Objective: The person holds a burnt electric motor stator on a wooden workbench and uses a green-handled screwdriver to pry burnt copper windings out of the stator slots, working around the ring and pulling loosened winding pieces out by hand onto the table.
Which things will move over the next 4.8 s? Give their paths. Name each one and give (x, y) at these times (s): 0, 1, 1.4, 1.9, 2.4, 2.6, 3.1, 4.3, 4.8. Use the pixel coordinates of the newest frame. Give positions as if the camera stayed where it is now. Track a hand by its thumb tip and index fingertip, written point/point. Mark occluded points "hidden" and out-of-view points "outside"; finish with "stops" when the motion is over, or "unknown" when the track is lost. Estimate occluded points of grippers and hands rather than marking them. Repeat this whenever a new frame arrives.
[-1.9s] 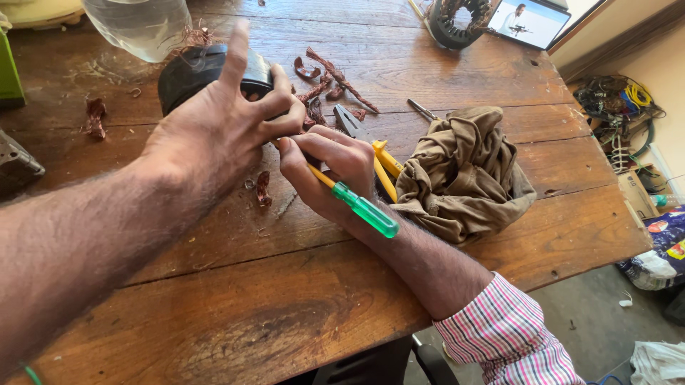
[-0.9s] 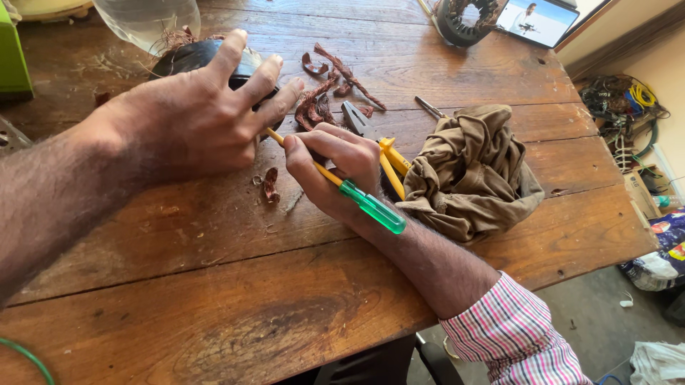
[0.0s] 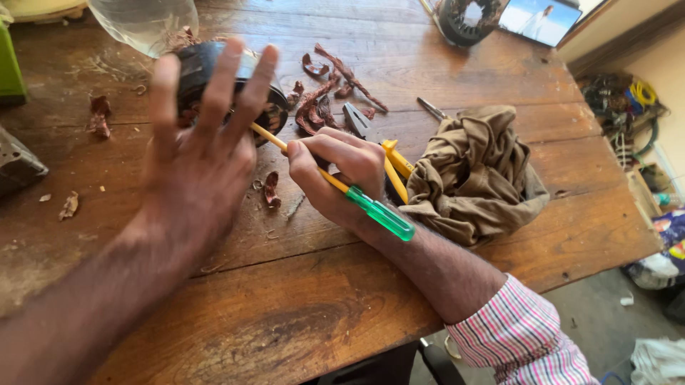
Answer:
black motor stator with burnt copper windings: (225, 88) (246, 101) (250, 101) (239, 99) (216, 97) stops
green-handled screwdriver with yellow shaft: (331, 180) (337, 195) (335, 193) (337, 195) (330, 196) stops
left hand: (210, 159)/(217, 133) (248, 150)/(226, 128) (253, 142)/(222, 125) (226, 126)/(214, 129) (230, 120)/(211, 65) (232, 126)/(197, 59) (221, 109)/(212, 59) (247, 118)/(198, 47) (247, 111)/(202, 46)
right hand: (294, 144)/(293, 147) (308, 167)/(305, 172) (306, 167)/(305, 172) (309, 165)/(309, 167) (304, 168)/(304, 171) stops

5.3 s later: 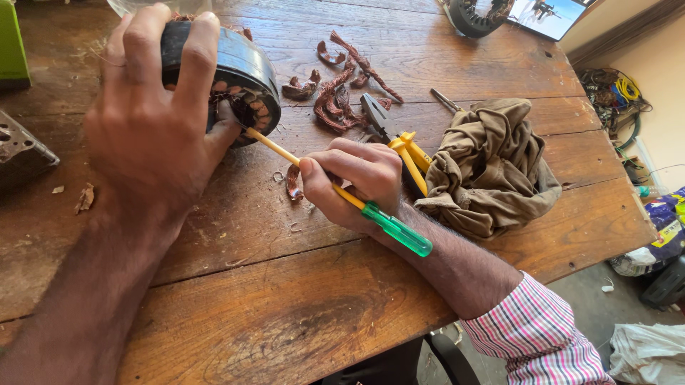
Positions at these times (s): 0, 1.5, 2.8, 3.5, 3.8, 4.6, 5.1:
black motor stator with burnt copper windings: (217, 82) (214, 82) (212, 77) (225, 87) (227, 84) stops
green-handled screwdriver with yellow shaft: (335, 188) (334, 188) (333, 180) (331, 192) (341, 186) (361, 178) (356, 179)
left hand: (251, 100)/(200, 24) (241, 104)/(198, 25) (248, 95)/(193, 15) (246, 157)/(231, 34) (246, 155)/(241, 43) (250, 145)/(251, 43) (247, 147)/(248, 43)
right hand: (306, 161)/(305, 166) (305, 162)/(304, 166) (303, 156)/(302, 162) (295, 167)/(296, 163) (301, 160)/(301, 161) (313, 150)/(310, 177) (316, 142)/(305, 158)

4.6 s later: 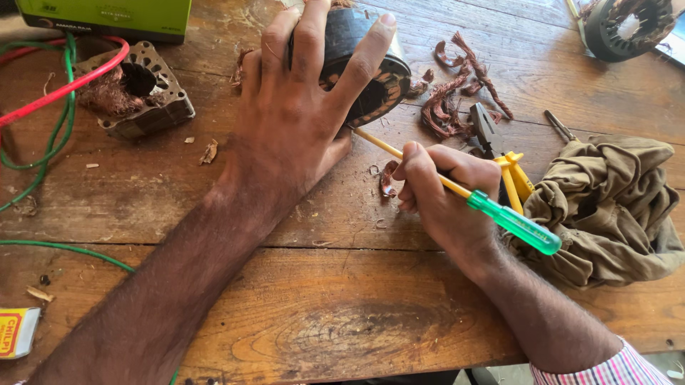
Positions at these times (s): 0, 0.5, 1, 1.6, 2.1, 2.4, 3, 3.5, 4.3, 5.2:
black motor stator with burnt copper windings: (351, 67) (350, 67) (346, 67) (343, 64) (342, 64) (343, 65) (335, 65) (325, 65) stops
green-handled screwdriver with yellow shaft: (452, 186) (448, 186) (428, 184) (415, 182) (418, 182) (417, 184) (433, 187) (418, 190) (411, 187) (413, 167)
left hand: (345, 129)/(390, 30) (343, 131)/(386, 30) (334, 119)/(373, 35) (336, 113)/(367, 35) (346, 113)/(370, 33) (344, 114)/(367, 36) (305, 112)/(324, 101) (327, 141)/(307, 114) (331, 144)/(323, 115) (338, 143)/(328, 79)
right hand: (410, 147)/(397, 173) (418, 140)/(398, 153) (407, 148)/(393, 159) (391, 150)/(383, 162) (395, 150)/(388, 160) (393, 153)/(386, 163) (407, 147)/(398, 155) (385, 158)/(384, 158) (378, 159)/(367, 154) (382, 135)/(366, 122)

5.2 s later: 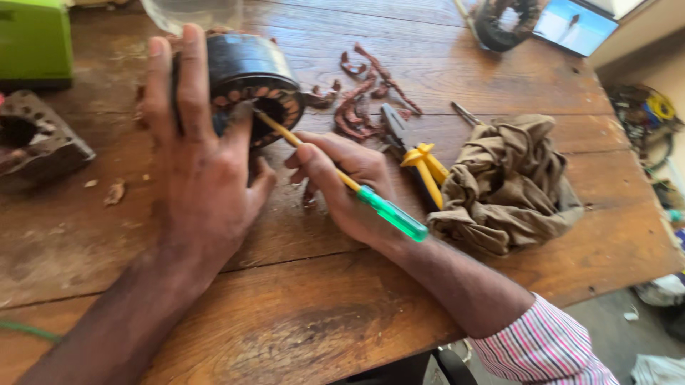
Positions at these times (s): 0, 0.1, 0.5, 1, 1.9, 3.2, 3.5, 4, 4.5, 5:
black motor stator with burnt copper windings: (242, 89) (245, 89) (248, 90) (249, 89) (264, 89) (264, 89) (262, 89) (260, 88) (266, 90) (267, 91)
green-handled screwdriver with yellow shaft: (340, 174) (343, 179) (338, 189) (350, 145) (361, 208) (359, 211) (359, 210) (363, 197) (364, 196) (357, 204)
left hand: (269, 162)/(244, 103) (268, 166)/(240, 104) (278, 164)/(239, 103) (269, 149)/(243, 113) (273, 142)/(252, 109) (263, 132)/(254, 120) (264, 131)/(254, 117) (262, 133)/(252, 123) (266, 133)/(257, 120) (266, 134)/(260, 125)
right hand: (304, 150)/(289, 139) (309, 153)/(296, 144) (304, 162)/(297, 153) (323, 130)/(294, 145) (318, 183)/(310, 167) (312, 182)/(312, 173) (312, 182)/(310, 172) (310, 171)/(307, 169) (315, 167)/(311, 163) (310, 177)/(306, 163)

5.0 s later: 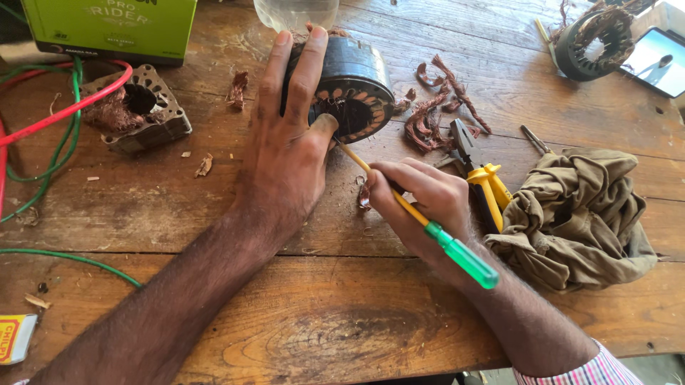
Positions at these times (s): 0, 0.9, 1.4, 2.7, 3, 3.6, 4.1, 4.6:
black motor stator with burnt copper windings: (342, 90) (345, 89) (329, 85) stops
green-handled screwdriver with yellow shaft: (413, 212) (433, 192) (422, 195) (424, 198) (418, 202) (390, 207) (391, 201) (542, 171)
left hand: (333, 130)/(329, 121) (332, 133)/(332, 122) (333, 139)/(323, 123) (321, 127)/(318, 108) (305, 126)/(308, 103) (316, 118)/(303, 107) (319, 102)/(313, 88) (319, 83)/(306, 27)
right hand: (371, 178)/(370, 165) (391, 153)/(390, 141) (375, 162)/(379, 148) (375, 163)/(376, 148) (370, 167)/(370, 154) (353, 176)/(353, 153) (349, 166)/(351, 143) (474, 124)/(487, 98)

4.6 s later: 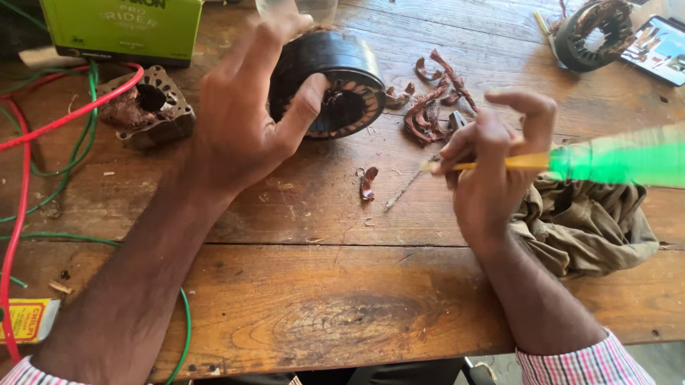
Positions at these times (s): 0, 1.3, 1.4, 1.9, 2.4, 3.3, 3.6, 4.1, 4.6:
black motor stator with burnt copper windings: (327, 84) (362, 98) (360, 99) (350, 96) (349, 108) (351, 110) (356, 109) (358, 115) (356, 121)
green-handled screwdriver with yellow shaft: (541, 161) (420, 157) stops
left hand: (320, 81)/(307, 28) (378, 133)/(345, 121) (384, 167)/(349, 124) (343, 161)/(337, 129) (348, 206)/(323, 194) (345, 160)/(328, 139) (353, 157)/(345, 148) (335, 180)/(328, 177) (345, 166)/(316, 139)
right hand: (475, 119)/(487, 92) (383, 155)/(420, 72) (388, 155)/(420, 75) (369, 149)/(411, 75) (380, 147)/(412, 84) (373, 166)/(412, 99) (372, 162)/(414, 85) (386, 163)/(415, 96) (370, 173)/(409, 103)

